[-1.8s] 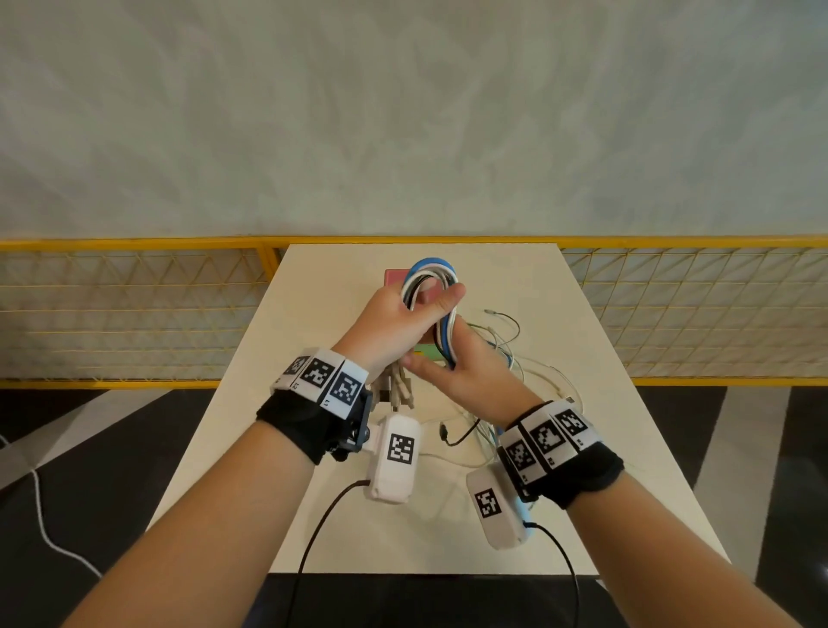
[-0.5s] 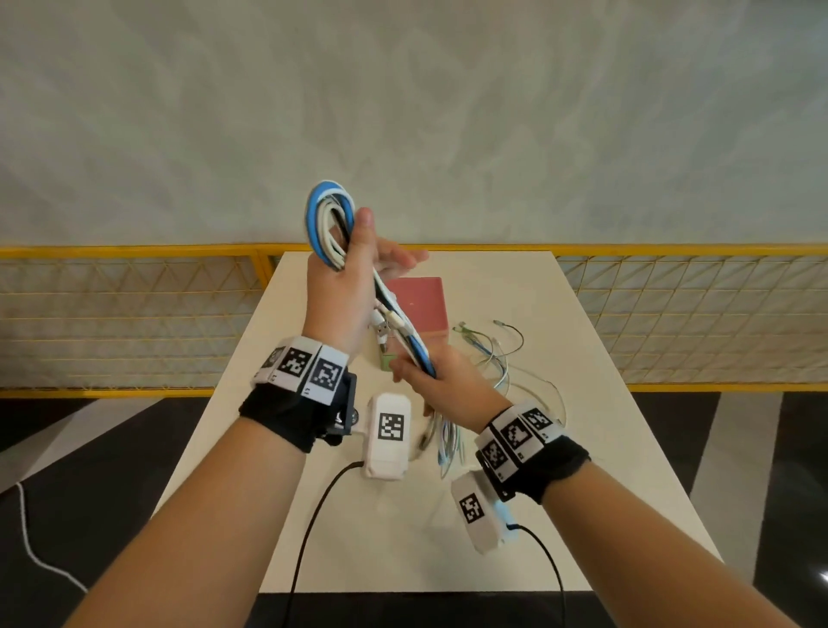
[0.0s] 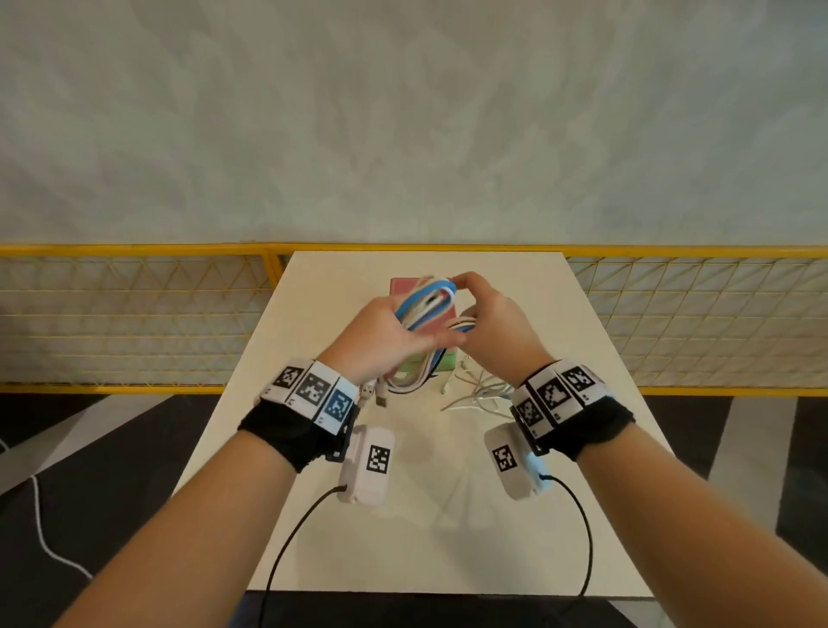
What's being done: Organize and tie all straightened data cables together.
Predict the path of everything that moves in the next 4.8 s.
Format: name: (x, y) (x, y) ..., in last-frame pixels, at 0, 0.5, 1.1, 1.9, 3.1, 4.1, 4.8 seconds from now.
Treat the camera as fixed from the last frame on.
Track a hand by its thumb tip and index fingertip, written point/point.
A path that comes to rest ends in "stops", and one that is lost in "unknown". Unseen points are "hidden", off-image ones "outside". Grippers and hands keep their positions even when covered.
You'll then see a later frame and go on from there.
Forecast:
bundle of white, blue and black data cables: (424, 326) (422, 318) (426, 318) (397, 284) (406, 344) (398, 330) (392, 334)
left hand: (465, 336)/(439, 331) (429, 310)/(418, 334) (463, 306)/(446, 308) (428, 259)/(422, 292) (450, 351)/(428, 354) (441, 302)/(422, 340) (425, 295)/(418, 326)
right hand: (445, 329)/(443, 289) (465, 331)/(458, 338) (451, 294)/(425, 301) (390, 352)/(398, 287) (423, 346)/(413, 250) (457, 311)/(452, 336) (414, 354)/(390, 320)

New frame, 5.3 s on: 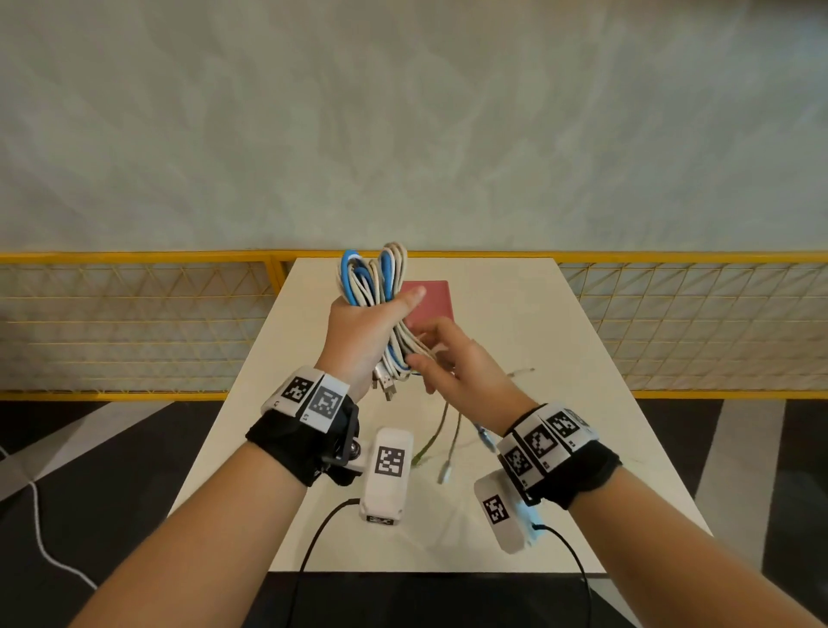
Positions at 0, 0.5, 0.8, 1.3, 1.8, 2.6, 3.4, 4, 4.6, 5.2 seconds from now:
bundle of white, blue and black data cables: (382, 304) (358, 285) (389, 300) (407, 354) (425, 348) (380, 359) (386, 342) (400, 322) (407, 317) (386, 320)
left hand: (419, 287)/(404, 296) (385, 269)/(371, 268) (422, 292)/(407, 283) (439, 350)/(429, 365) (461, 356)/(448, 333) (403, 355)/(396, 358) (412, 337)/(412, 333) (437, 316)/(424, 299) (436, 311)/(427, 298) (413, 317)/(408, 306)
right hand: (411, 356)/(411, 341) (424, 346)/(427, 327) (416, 315)/(392, 347) (445, 312)/(440, 329) (440, 305)/(416, 308) (452, 318)/(454, 330) (413, 328)/(431, 309) (423, 290)/(388, 300) (431, 288)/(392, 290) (413, 301)/(393, 316)

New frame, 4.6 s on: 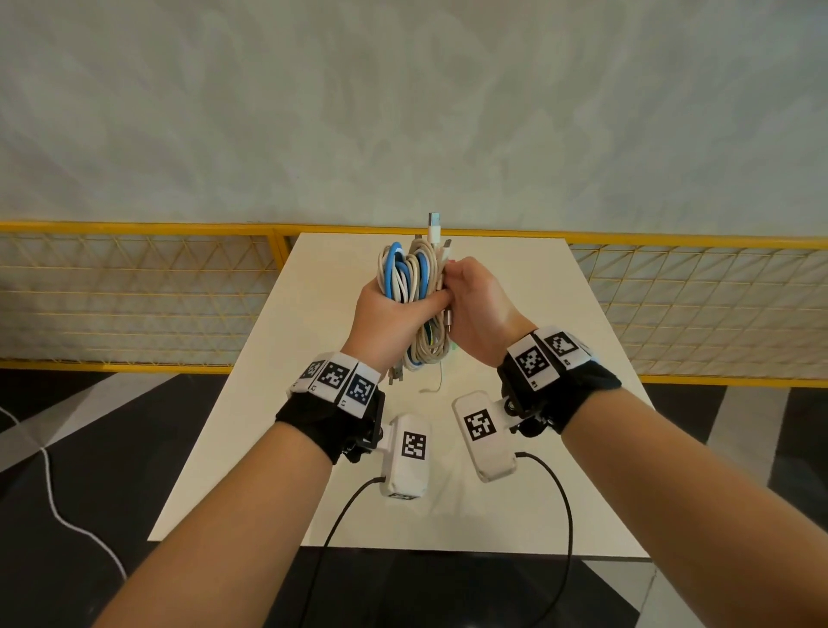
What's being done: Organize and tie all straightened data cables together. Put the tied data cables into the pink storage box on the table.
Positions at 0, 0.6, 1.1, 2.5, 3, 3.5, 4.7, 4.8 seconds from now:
bundle of white, blue and black data cables: (415, 298) (394, 300) (369, 304) (366, 310) (418, 304) (419, 304) (436, 344) (392, 356)
green drawer with yellow handle: (434, 341) (434, 341) (434, 341) (434, 341) (433, 336) (428, 335) (440, 313) (437, 311)
left hand: (447, 293)/(437, 279) (422, 299)/(418, 286) (395, 295)/(395, 292) (380, 321)/(371, 313) (417, 319)/(415, 299) (415, 321)/(416, 301) (420, 344)/(419, 346) (422, 342)/(422, 350)
right hand: (442, 268)/(401, 269) (422, 282)/(401, 297) (411, 334)/(414, 324) (449, 327)/(439, 304) (436, 339)/(460, 328) (429, 351)/(451, 342) (442, 370)/(450, 319) (435, 368)/(437, 326)

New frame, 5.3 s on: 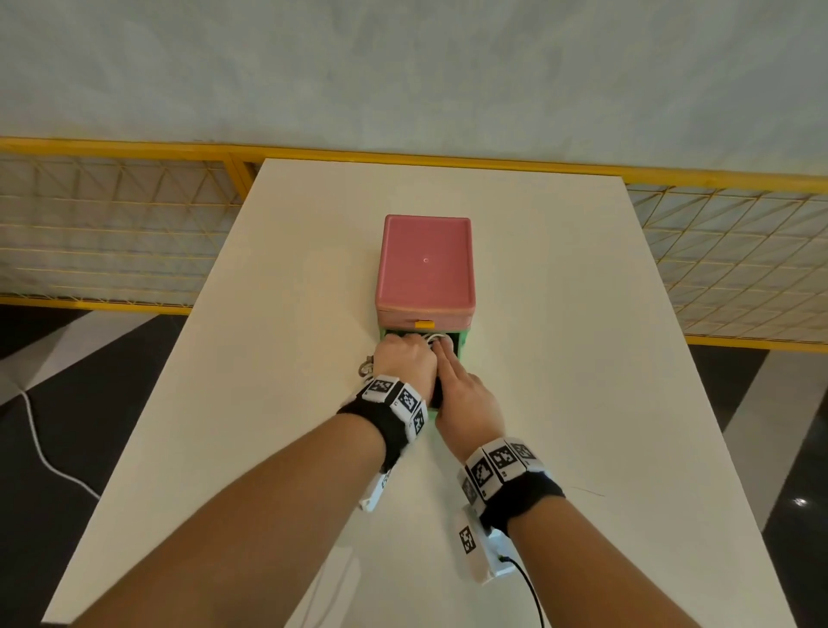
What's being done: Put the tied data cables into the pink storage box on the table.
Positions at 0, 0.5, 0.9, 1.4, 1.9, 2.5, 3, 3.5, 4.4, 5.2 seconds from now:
bundle of white, blue and black data cables: (437, 342) (438, 344) (439, 345) (427, 361) (425, 362) stops
left hand: (420, 358)/(414, 359) (417, 394)/(402, 384) (419, 383)/(403, 370) (413, 374)/(416, 368) (398, 414)/(407, 378) (405, 389)/(413, 374) (424, 398)/(424, 375) (420, 390)/(426, 383) (405, 393)/(406, 384) (401, 391)/(407, 387)
right hand: (448, 400)/(439, 339) (444, 399)/(431, 338) (444, 403)/(430, 338) (455, 411)/(443, 379) (425, 400)/(424, 385) (432, 401)/(428, 393) (429, 400)/(429, 400) (437, 401)/(430, 395) (437, 421)/(439, 370) (434, 393)/(438, 369)

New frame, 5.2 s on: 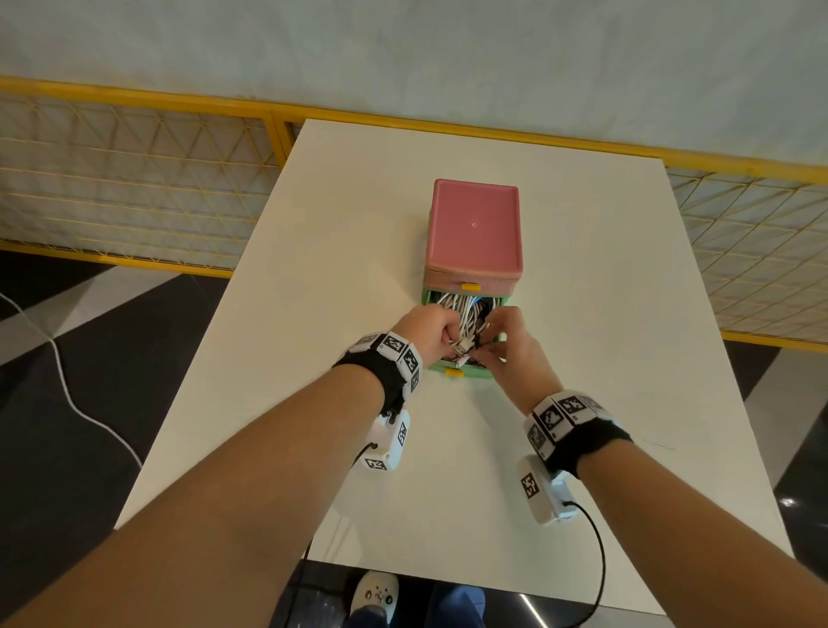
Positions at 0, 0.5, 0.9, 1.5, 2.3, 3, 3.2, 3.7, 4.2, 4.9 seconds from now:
bundle of white, blue and black data cables: (466, 324) (467, 321) (469, 319) (467, 316) (452, 310) (456, 311) (460, 311) (454, 314) (452, 303) (449, 299)
green drawer with yellow handle: (463, 338) (463, 338) (463, 338) (463, 338) (460, 320) (465, 321) (463, 320) (460, 322) (461, 313) (462, 308)
left hand: (445, 349)/(452, 345) (463, 367)/(454, 344) (464, 354)/(454, 344) (469, 348)/(468, 336) (417, 278)/(462, 247) (411, 344)/(423, 324) (438, 323)/(436, 332) (463, 266)/(470, 228) (470, 250)/(477, 230) (466, 253)/(477, 231)
right hand: (478, 352)/(484, 329) (485, 368)/(475, 364) (492, 421)/(474, 384) (490, 347)/(479, 339) (478, 328)/(471, 319) (482, 330)/(467, 300) (477, 333)/(467, 309) (486, 356)/(468, 318) (491, 364)/(474, 336) (480, 320)/(466, 293)

